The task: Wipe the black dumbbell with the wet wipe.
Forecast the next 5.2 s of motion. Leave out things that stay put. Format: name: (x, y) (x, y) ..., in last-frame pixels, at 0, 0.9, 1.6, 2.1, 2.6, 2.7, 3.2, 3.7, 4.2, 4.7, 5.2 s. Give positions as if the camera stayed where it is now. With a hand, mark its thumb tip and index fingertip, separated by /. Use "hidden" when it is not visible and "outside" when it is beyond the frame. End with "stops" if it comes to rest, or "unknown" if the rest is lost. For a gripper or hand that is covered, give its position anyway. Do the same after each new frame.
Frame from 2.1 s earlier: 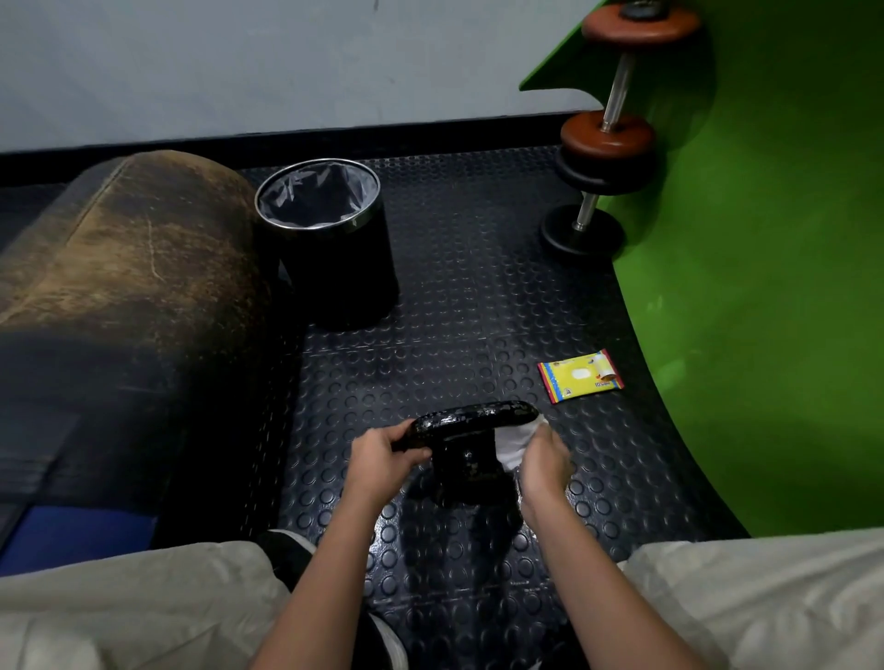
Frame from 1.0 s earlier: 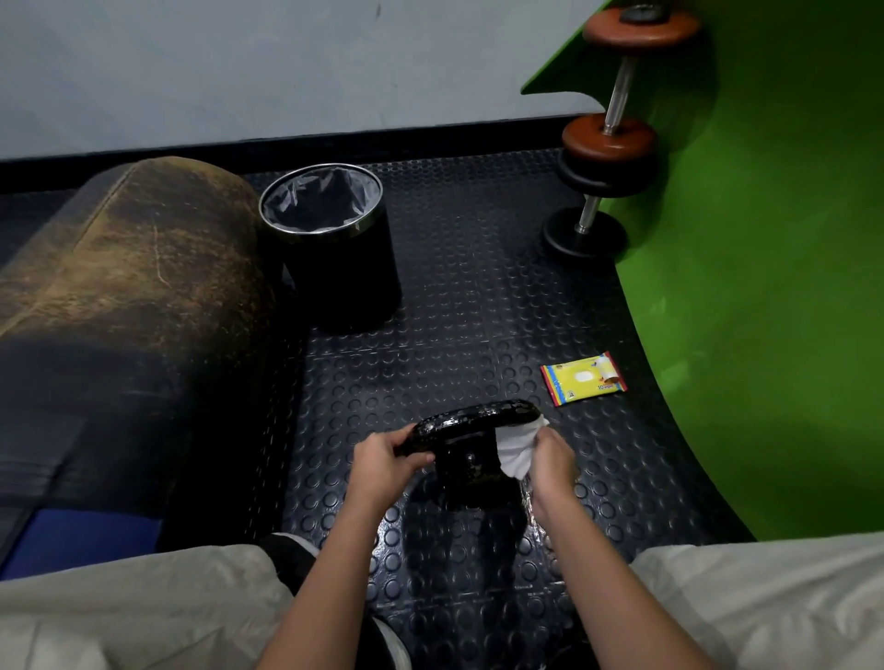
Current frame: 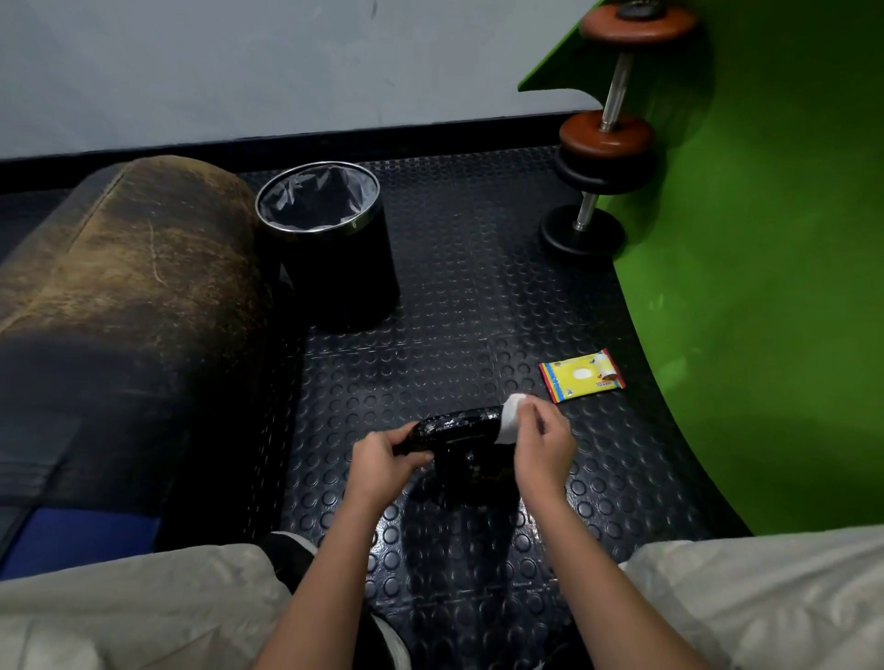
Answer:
white wet wipe: (511, 417) (525, 436) (523, 434) (505, 415) (504, 420) (505, 419) (495, 420) (506, 420) (499, 421) (500, 419) (492, 420)
right hand: (525, 405)/(510, 402) (538, 411)/(521, 419) (544, 413)/(523, 415) (521, 398)/(503, 407) (520, 402)/(509, 400) (518, 402)/(507, 395) (506, 409)/(501, 397) (527, 406)/(513, 399) (521, 400)/(506, 402) (520, 403)/(503, 401) (510, 405)/(494, 400)

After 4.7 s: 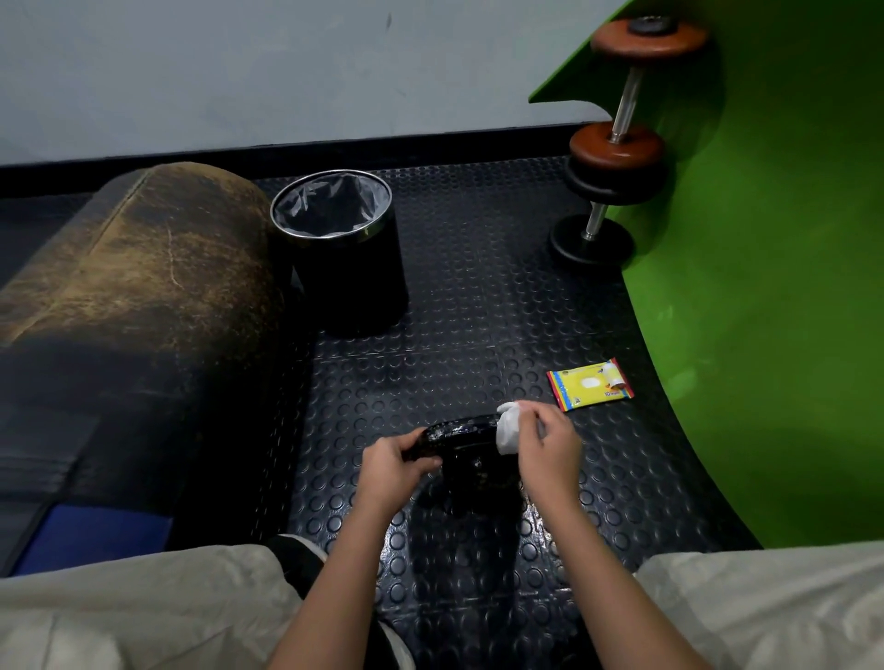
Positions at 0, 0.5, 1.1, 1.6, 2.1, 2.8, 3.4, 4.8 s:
white wet wipe: (508, 427) (501, 427) (506, 425) (496, 425) (489, 427) (517, 430) (516, 430) (509, 428)
right hand: (529, 411)/(512, 409) (519, 413)/(503, 407) (523, 408)/(509, 413) (513, 410)/(498, 414) (503, 411)/(489, 418) (537, 406)/(521, 410) (534, 404)/(516, 410) (516, 411)/(509, 410)

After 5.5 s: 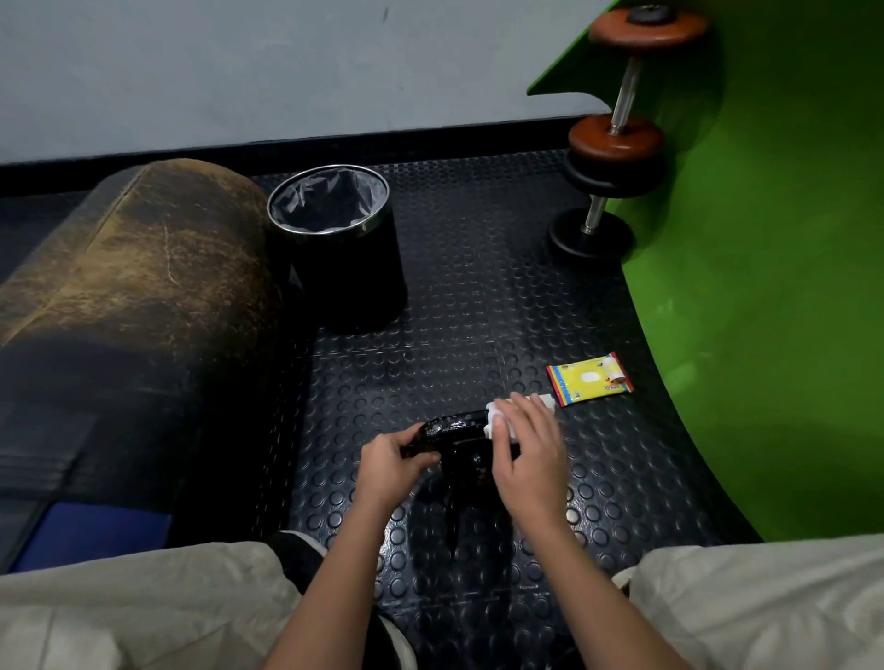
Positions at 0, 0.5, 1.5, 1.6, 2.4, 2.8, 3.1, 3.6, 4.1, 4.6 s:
white wet wipe: (503, 416) (510, 412) (515, 424) (525, 427) (471, 416) (503, 419) (472, 413) (502, 421) (494, 422) (529, 425)
right hand: (502, 419)/(498, 403) (499, 425)/(500, 403) (533, 417)/(525, 401) (552, 418)/(540, 403) (461, 423)/(456, 409) (516, 423)/(510, 406) (458, 431)/(451, 416) (524, 412)/(513, 398) (508, 421)/(498, 405) (555, 415)/(535, 410)

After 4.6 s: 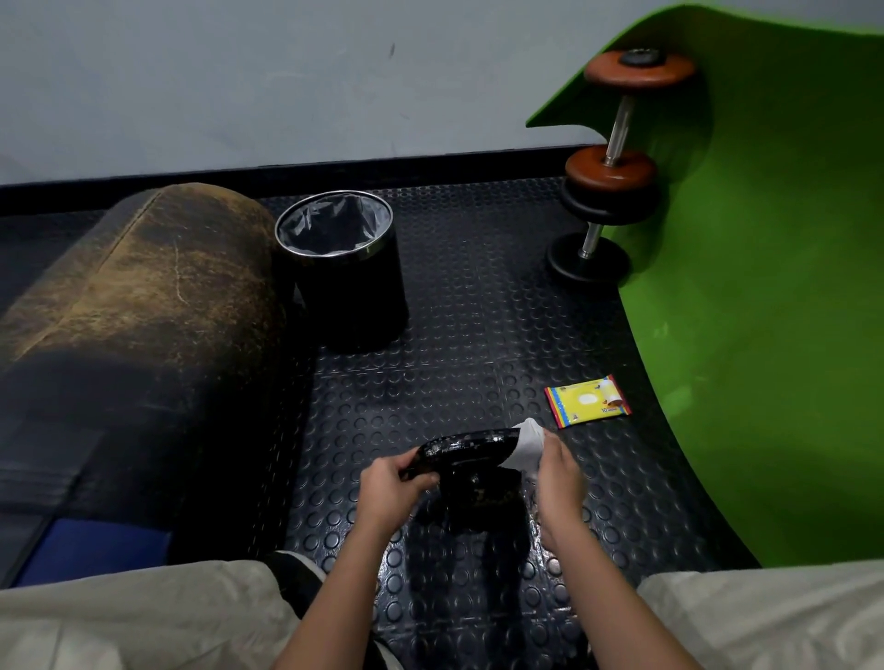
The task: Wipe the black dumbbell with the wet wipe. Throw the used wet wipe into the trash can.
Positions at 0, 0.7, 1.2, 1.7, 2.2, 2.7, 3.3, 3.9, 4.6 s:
white wet wipe: (526, 446) (498, 438) (472, 441) (522, 442) (472, 433) (520, 441) (501, 432) (526, 434) (471, 346)
left hand: (437, 477)/(430, 449) (436, 478)/(432, 451) (438, 476)/(434, 449) (437, 475)/(433, 448) (438, 477)/(433, 452) (437, 475)/(432, 450) (438, 478)/(435, 452) (429, 482)/(431, 458) (477, 317)/(469, 319)
right hand: (552, 437)/(533, 432) (510, 427)/(502, 427) (476, 441)/(471, 425) (542, 424)/(525, 438) (464, 453)/(456, 440) (544, 432)/(530, 428) (483, 444)/(477, 431) (540, 416)/(535, 410) (474, 328)/(479, 316)

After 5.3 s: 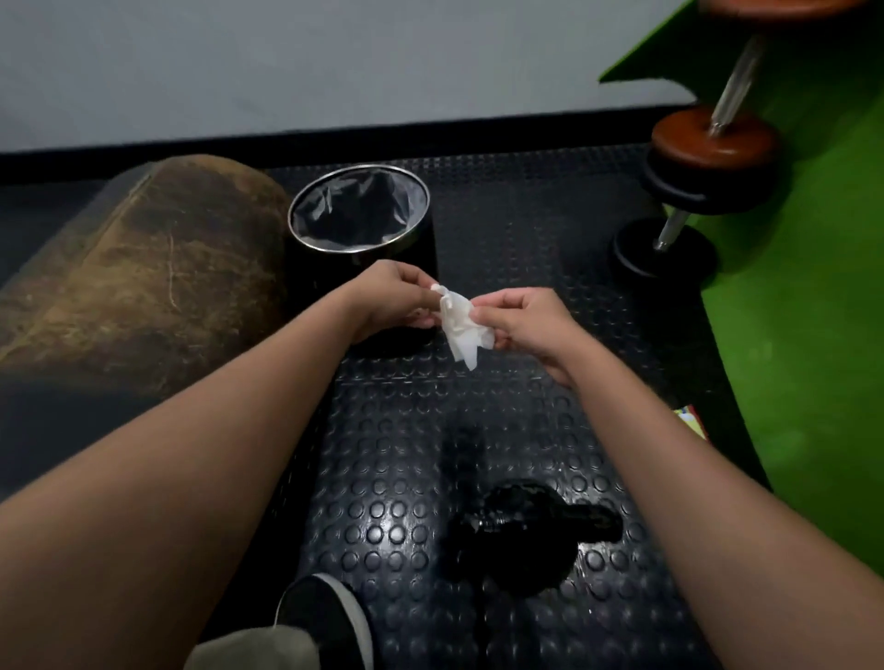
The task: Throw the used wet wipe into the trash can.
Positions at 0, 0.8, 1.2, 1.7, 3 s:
white wet wipe: (464, 327) (328, 10) (331, 69) (344, 184) hidden
left hand: (446, 305)/(441, 301) outside (305, 60)/(303, 57) (327, 176)/(331, 180) (292, 118)/(305, 121)
right hand: (472, 317)/(471, 312) outside (362, 58)/(339, 60) (365, 181)/(355, 182) (386, 253)/(388, 257)

